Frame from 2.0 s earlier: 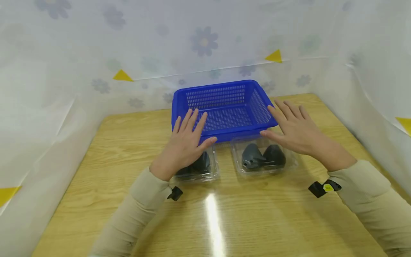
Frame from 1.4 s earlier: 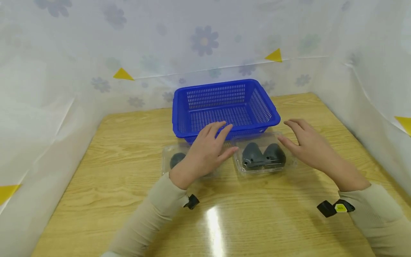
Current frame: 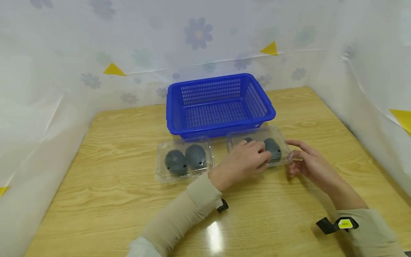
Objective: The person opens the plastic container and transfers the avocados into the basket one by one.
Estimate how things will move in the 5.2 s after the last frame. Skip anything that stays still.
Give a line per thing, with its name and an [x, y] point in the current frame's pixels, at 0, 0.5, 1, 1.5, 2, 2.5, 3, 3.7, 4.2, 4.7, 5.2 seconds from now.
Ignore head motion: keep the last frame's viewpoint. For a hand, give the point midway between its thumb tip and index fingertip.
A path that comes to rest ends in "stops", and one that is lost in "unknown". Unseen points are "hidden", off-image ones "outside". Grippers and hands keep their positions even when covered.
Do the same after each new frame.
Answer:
left hand: [266, 161] [270, 159] [269, 158] [270, 162] [277, 163] [280, 164] [279, 162] [276, 144] [274, 136] [268, 129] [255, 141]
right hand: [290, 146] [290, 149] [292, 152] [290, 155] [289, 158] [288, 158] [289, 158] [292, 159] [291, 159] [292, 162] [293, 163]

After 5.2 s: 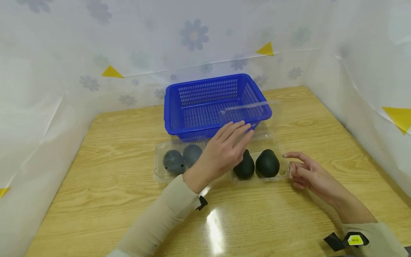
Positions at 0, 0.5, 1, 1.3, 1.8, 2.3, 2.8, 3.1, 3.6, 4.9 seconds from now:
dark green avocado: [267, 164] [267, 164] [267, 164] [267, 164] [264, 162] [263, 162] [270, 152] [275, 144] [281, 124] [242, 93]
left hand: [250, 140] [248, 162] stops
right hand: [289, 162] [289, 163] [281, 153] [270, 156] [261, 162] [259, 162] [269, 152] [274, 142] [282, 121] [241, 92]

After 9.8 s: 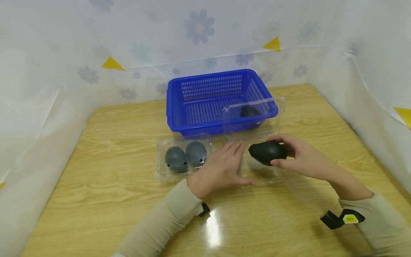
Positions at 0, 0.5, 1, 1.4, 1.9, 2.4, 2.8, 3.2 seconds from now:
dark green avocado: [268, 153] [276, 140] [279, 133] [282, 125] [282, 112] [275, 101] [268, 89] [260, 83]
right hand: [270, 152] [279, 139] [282, 133] [285, 124] [287, 110] [279, 98] [272, 87] [261, 82]

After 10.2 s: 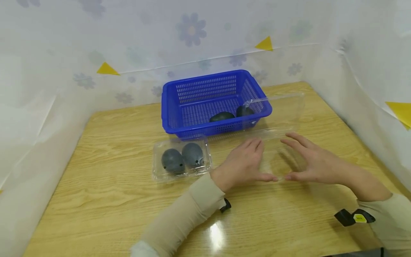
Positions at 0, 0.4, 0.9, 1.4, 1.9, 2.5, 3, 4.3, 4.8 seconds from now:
clear plastic clamshell container: [276, 144] [284, 143] [293, 142] [302, 140] [307, 139] [313, 141] [313, 137] stops
left hand: [272, 160] [279, 159] [290, 157] [298, 157] [305, 156] [310, 153] [306, 146] [236, 149] [218, 157]
right hand: [284, 158] [291, 157] [302, 154] [312, 152] [319, 148] [320, 143] [323, 134] [272, 134] [249, 146]

